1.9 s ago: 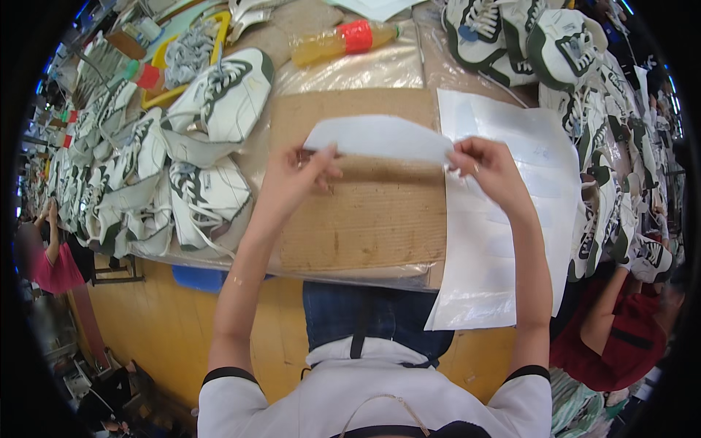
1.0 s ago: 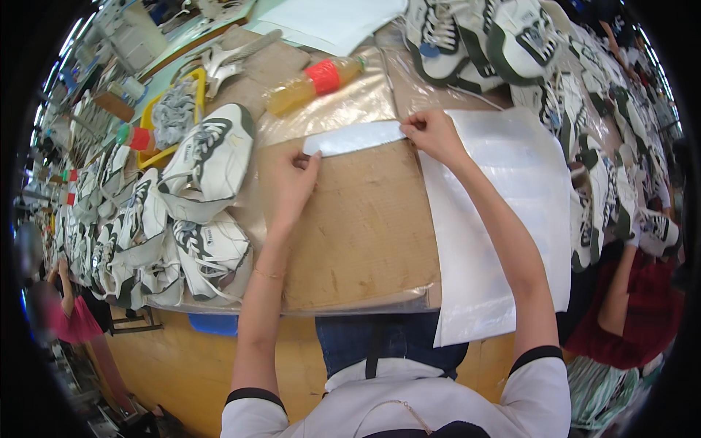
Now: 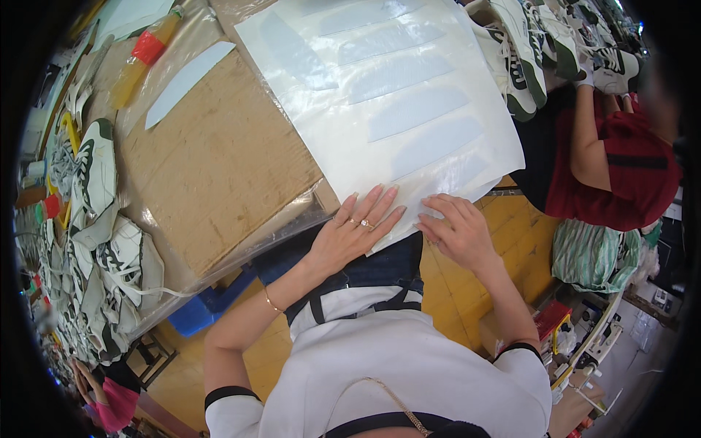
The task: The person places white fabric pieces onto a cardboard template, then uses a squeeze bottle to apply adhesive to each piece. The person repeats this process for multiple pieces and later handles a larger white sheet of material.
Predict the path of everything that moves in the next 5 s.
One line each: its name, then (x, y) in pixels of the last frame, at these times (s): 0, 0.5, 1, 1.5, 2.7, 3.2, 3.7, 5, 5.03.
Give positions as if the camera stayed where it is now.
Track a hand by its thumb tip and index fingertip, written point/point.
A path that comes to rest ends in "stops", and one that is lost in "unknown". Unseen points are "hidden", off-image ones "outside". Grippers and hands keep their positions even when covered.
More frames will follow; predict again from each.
white curved fabric piece: (298, 53) (298, 53) (298, 53) (298, 53) (298, 53) (298, 53) (298, 53) (277, 52) (275, 51)
large glossy white sheet: (383, 104) (383, 104) (383, 104) (383, 104) (380, 106) (382, 109) (371, 89) stops
left hand: (374, 224)/(398, 207) (391, 233)/(397, 224) (391, 228)/(401, 220) (391, 228)/(398, 221) (388, 232)/(396, 227) (374, 244)/(394, 231) (312, 124)/(311, 108) (313, 105)/(298, 75) (314, 111)/(297, 78)
right hand: (425, 227)/(428, 218) (433, 233)/(425, 221) (431, 229)/(425, 218) (429, 232)/(419, 222) (508, 134)/(498, 138) (471, 235)/(457, 205) (356, 92)/(343, 83) (321, 86)/(321, 75) (319, 78)/(322, 70)

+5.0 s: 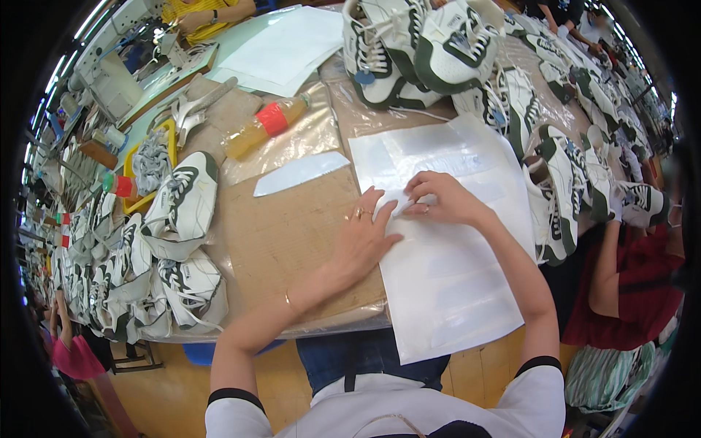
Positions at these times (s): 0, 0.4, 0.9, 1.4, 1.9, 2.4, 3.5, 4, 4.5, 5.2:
white curved fabric piece: (384, 177) (387, 113) (329, 209) (318, 221) (304, 200) stops
white curved fabric piece: (429, 143) (429, 143) (429, 143) (429, 143) (429, 143) (429, 143) (448, 131) (599, 130) (340, 257) (306, 239)
left hand: (399, 234)/(392, 203) (402, 236)/(398, 203) (327, 192)/(351, 174) (294, 214)/(314, 208) (280, 210)/(273, 198) (277, 221)/(265, 207) (398, 181)/(393, 156) (400, 177)/(395, 152) (342, 260)/(352, 238) (294, 243)/(281, 229)
right hand: (409, 209)/(412, 201) (390, 82)/(399, 89) (347, 232)/(339, 217) (356, 196)/(361, 203) (344, 181)/(350, 178) (381, 171)/(386, 166) (465, 130)/(459, 130) (611, 146)/(603, 137) (383, 257)/(383, 235) (359, 215)/(362, 211)

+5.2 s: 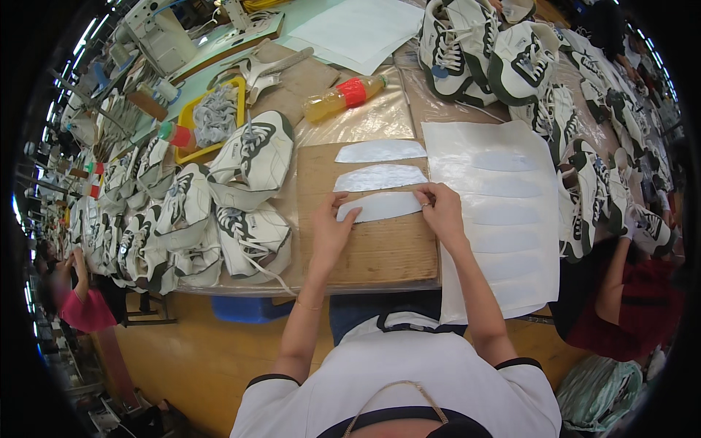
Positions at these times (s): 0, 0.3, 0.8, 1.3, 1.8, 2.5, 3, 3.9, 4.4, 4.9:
white curved fabric piece: (504, 161) (504, 161) (504, 161) (504, 161) (503, 162) (472, 221) (392, 244) (387, 233) stops
left hand: (359, 210)/(347, 195) (357, 209)/(344, 195) (427, 215)/(423, 190) (463, 198)/(457, 170) (464, 197)/(458, 169) (466, 225)/(470, 210) (368, 242)/(377, 233) (348, 236)/(337, 227) (388, 266)/(366, 232) (386, 262)/(376, 231)
right hand: (420, 192)/(423, 189) (418, 193)/(423, 191) (473, 171)/(476, 167) (479, 170)/(479, 164) (488, 159)/(493, 156) (483, 244)/(486, 237) (431, 237)/(430, 226) (422, 227)/(427, 218) (406, 250)/(418, 221) (482, 202)/(480, 192)

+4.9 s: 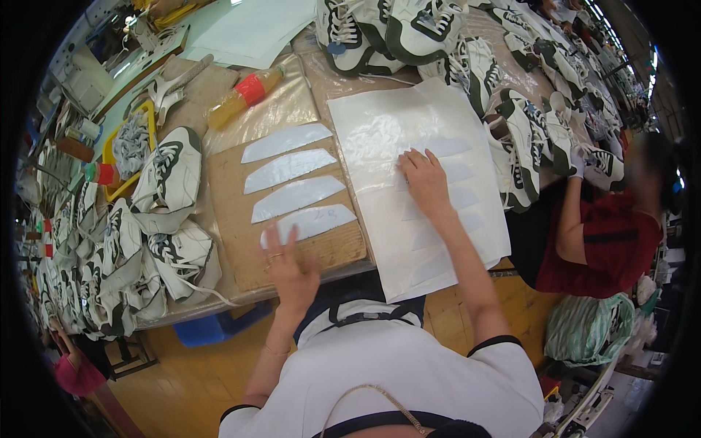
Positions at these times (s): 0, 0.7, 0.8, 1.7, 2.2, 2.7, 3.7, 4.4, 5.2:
white curved fabric piece: (444, 148) (436, 139) (474, 131) (323, 269) (313, 254) (308, 256) stops
white curved fabric piece: (453, 173) (453, 173) (453, 173) (453, 173) (453, 173) (453, 173) (453, 173) (429, 172) (576, 177)
right hand: (405, 170)/(401, 160) (456, 134)/(448, 133) (499, 135)/(491, 128) (363, 251)/(361, 228) (349, 236)/(350, 224) (345, 251)/(347, 228) (407, 191)/(404, 183) (428, 170)/(428, 165) (590, 185)/(583, 175)

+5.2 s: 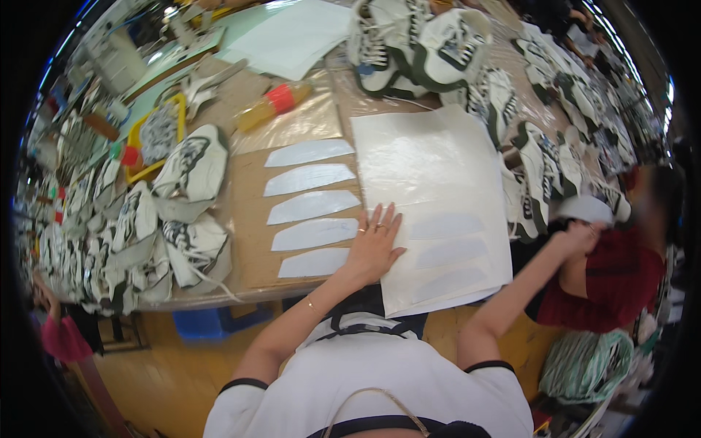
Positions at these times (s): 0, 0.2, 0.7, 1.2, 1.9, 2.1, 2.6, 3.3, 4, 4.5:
white curved fabric piece: (584, 210) (557, 190) (281, 254) (255, 188) (252, 182) (255, 194) stops
white curved fabric piece: (447, 227) (447, 227) (447, 227) (447, 227) (447, 227) (447, 227) (447, 227) (447, 227) (465, 209) (582, 205)
left hand: (403, 248)/(398, 217) (401, 237)/(404, 219) (289, 232)/(310, 228) (259, 212)/(250, 201) (270, 227)/(252, 209) (271, 232)/(249, 209) (370, 259)/(370, 229) (405, 246)/(405, 210) unknown
right hand: (597, 219)/(591, 208) (559, 211)/(545, 210) (287, 202)/(285, 191) (262, 148)/(268, 147) (258, 154)/(263, 141) (262, 138)/(268, 128) (423, 242)/(427, 236) (421, 237)/(420, 229) (482, 208)/(474, 202) (589, 223)/(587, 204)

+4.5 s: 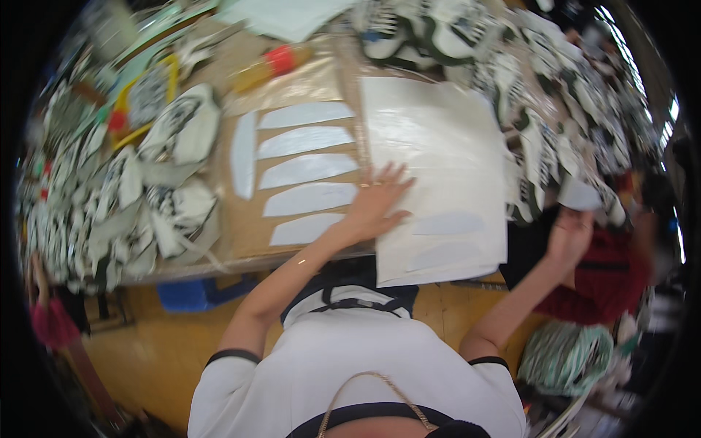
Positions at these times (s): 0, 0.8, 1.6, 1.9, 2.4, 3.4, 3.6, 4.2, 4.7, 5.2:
white curved fabric piece: (579, 195) (229, 211) (237, 217) (244, 216) (248, 218) (248, 212) (249, 214) stops
large glossy white sheet: (436, 181) (436, 181) (436, 181) (436, 181) (436, 181) (436, 181) (436, 181) (436, 181) (431, 175) (433, 157)
left hand: (407, 215)/(407, 177) (229, 209)/(207, 183) (233, 213)/(219, 192) (245, 217)/(235, 200) (248, 219)/(239, 205) (281, 229)/(255, 202) (284, 230)/(255, 200) (293, 252)/(269, 217) (342, 240)/(341, 210) (257, 228)/(232, 213)
right hand: (585, 213)/(584, 195) (264, 251)/(263, 242) (277, 264)/(263, 234) (290, 263)/(276, 237) (291, 258)/(280, 247) (296, 269)/(288, 252) (304, 286)/(302, 271) (384, 227)/(392, 217) (450, 209)/(469, 193) (404, 189)/(407, 170)

